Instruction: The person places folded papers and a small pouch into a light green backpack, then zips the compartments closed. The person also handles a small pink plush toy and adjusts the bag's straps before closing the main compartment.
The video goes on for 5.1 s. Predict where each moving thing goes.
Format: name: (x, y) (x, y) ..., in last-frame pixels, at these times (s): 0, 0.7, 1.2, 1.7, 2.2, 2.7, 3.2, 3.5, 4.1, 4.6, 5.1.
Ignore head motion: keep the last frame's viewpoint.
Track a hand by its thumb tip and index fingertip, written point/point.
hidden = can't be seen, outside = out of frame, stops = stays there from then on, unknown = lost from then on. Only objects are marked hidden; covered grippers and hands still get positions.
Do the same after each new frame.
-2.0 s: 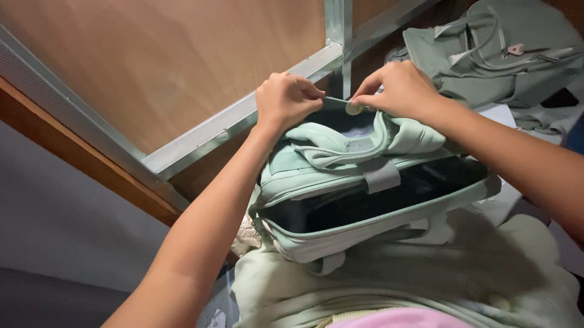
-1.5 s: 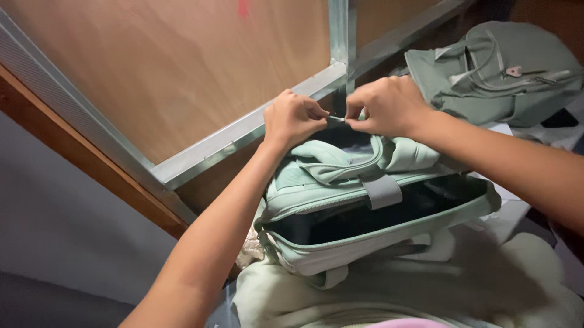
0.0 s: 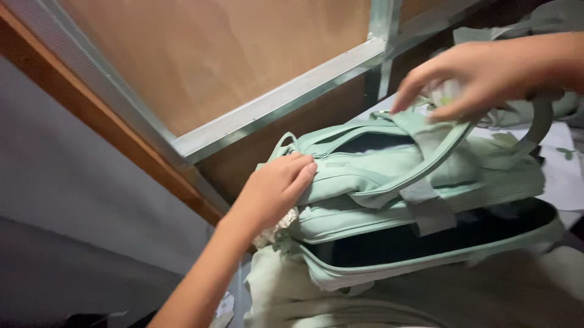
light green backpack: (415, 200) (401, 191) (358, 178) (374, 175) (398, 182) (402, 187) (412, 191) (411, 192) (413, 191) (409, 189) (407, 187)
left hand: (315, 169)/(309, 175) (298, 174)/(309, 170) (295, 174)/(303, 169) (300, 169)/(310, 164) (304, 172)/(309, 176) (305, 171)/(319, 167) (307, 167)/(320, 171) (306, 167)/(310, 179) stops
right hand: (425, 125)/(401, 111) (475, 133)/(494, 124) (322, 148)/(290, 157) (346, 144)/(337, 137) (358, 152)/(356, 146) (384, 151)/(383, 149) (408, 138)/(417, 140) (426, 134)/(439, 138) (436, 131)/(451, 138) (439, 127)/(441, 128) (439, 127)/(454, 135)

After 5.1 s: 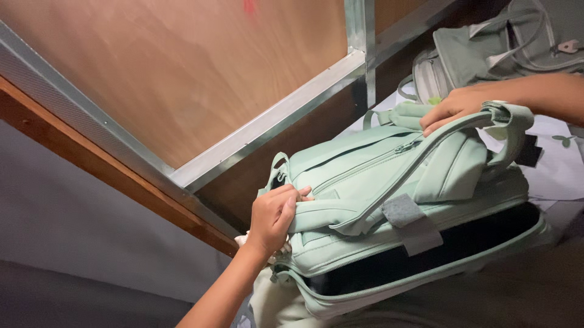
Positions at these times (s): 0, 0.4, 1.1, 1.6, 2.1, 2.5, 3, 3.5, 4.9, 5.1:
light green backpack: (401, 205) (399, 202) (400, 204) (400, 204) (395, 210) (401, 204) (353, 149) (328, 127) (341, 128) (347, 133)
left hand: (294, 196)/(303, 206) (294, 194)/(303, 205) (294, 194)/(304, 204) (297, 196)/(309, 202) (307, 266)/(295, 214) (303, 221)/(296, 188) (238, 54)/(243, 82) (222, 36)/(210, 39) (274, 94)/(238, 18) (280, 106)/(238, 21)
right hand: (427, 138)/(444, 143) (433, 135)/(440, 140) (454, 120)/(446, 123) (460, 119)/(445, 117) (524, 167)/(518, 130) (520, 257)/(520, 210) (457, 157)/(454, 143) (415, 95)/(409, 69) (308, 26)/(324, 23) (321, 31)/(335, 24)

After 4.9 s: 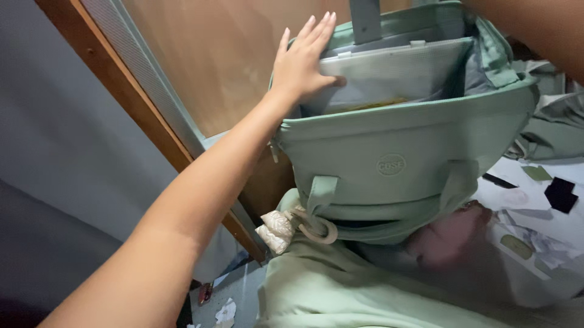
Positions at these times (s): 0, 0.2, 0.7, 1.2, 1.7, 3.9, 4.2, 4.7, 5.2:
light green backpack: (397, 132) (404, 136) (396, 142) (393, 142) (402, 143) (409, 134) (401, 133) (396, 138) (400, 142)
left hand: (342, 88)/(334, 12) (345, 100)/(335, 14) (353, 90)/(340, 19) (349, 90)/(340, 20) (346, 139)/(364, 36) (343, 83)/(363, 36) (335, 97)/(367, 34) (336, 93)/(373, 33) (365, 95)/(368, 45)
right hand: (392, 33)/(404, 35) (408, 36)/(419, 34) (402, 59)/(408, 54) (402, 81)/(395, 73) (409, 85)/(404, 71) (395, 116)/(369, 112) (404, 128)/(374, 128) (404, 126)/(381, 122) (396, 125)/(372, 119)

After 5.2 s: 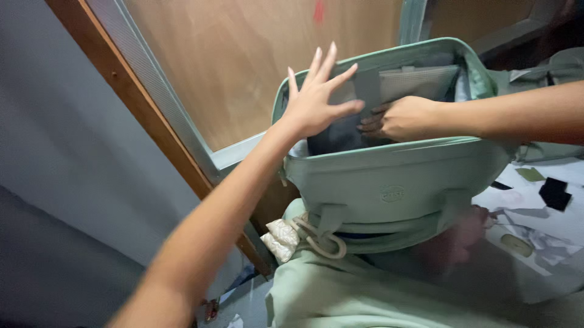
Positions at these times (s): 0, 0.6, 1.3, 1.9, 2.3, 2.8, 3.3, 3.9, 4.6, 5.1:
light green backpack: (392, 155) (399, 171) (419, 171) (411, 178) (411, 172) (413, 172) (394, 172) (393, 170) (404, 190) (406, 184)
left hand: (357, 112)/(357, 66) (348, 202)/(344, 181) (380, 251)/(376, 227) (332, 191)/(376, 146) (329, 142)/(377, 92) (323, 122)/(375, 102) (319, 130)/(366, 105) (339, 154)/(367, 114) (389, 241)/(419, 216) (380, 200)/(379, 192)
right hand: (389, 138)/(365, 133) (413, 170)/(399, 155) (449, 164)/(416, 133) (442, 168)/(405, 135) (442, 170)/(417, 156) (464, 217)/(452, 212) (365, 202)/(351, 205) (407, 216)/(416, 228) (486, 239)/(432, 228) (486, 253)/(442, 245)

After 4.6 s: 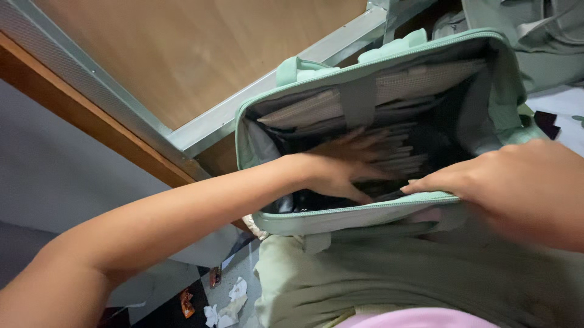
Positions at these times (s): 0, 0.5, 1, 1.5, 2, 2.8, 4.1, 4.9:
light green backpack: (383, 150) (384, 143) (383, 133) (381, 138) (378, 139) (384, 139) (395, 130) (378, 118)
small whitish tape roll: hidden hidden hidden hidden hidden hidden (375, 43) (392, 24)
left hand: (370, 210)/(401, 177) (358, 162)/(357, 153) (357, 150)/(355, 142) (355, 155)/(354, 145) (350, 138)/(352, 130) (343, 142)/(354, 137) (308, 101)/(329, 27) (277, 95)/(309, 17)
right hand: (475, 200)/(415, 191) (475, 217)/(427, 210) (464, 209)/(435, 206) (390, 176)/(412, 187) (342, 194)/(335, 190) (352, 200)/(359, 187) (387, 43)/(377, 16) (414, 27)/outside

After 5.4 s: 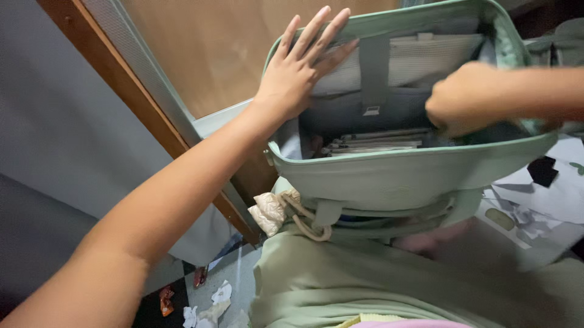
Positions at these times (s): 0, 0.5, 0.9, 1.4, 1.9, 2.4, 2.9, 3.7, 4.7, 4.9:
light green backpack: (401, 132) (407, 134) (403, 151) (457, 216) stops
small whitish tape roll: hidden hidden hidden outside (437, 52) (418, 50) hidden hidden hidden hidden
clear pencil case with blue zipper: hidden hidden (445, 62) (377, 54) (354, 144) (353, 160) (365, 139) (375, 120) (402, 149) (392, 162)
left hand: (306, 80)/(354, 40) (305, 71)/(355, 38) (342, 99)/(356, 46) outside (337, 77)/(381, 94) (313, 37)/(362, 63) (349, 41)/(368, 28) (319, 11)/(332, 13) (353, 67)/(326, 37) (343, 93)/(359, 56)
right hand: (453, 130)/(461, 118) (447, 125)/(452, 118) (427, 25)/(447, 22) outside (383, 21)/(385, 34) (365, 35)/(362, 34) (376, 9)/outside (425, 209)/(421, 184) (398, 98)/(430, 123) (431, 120)/(354, 95)

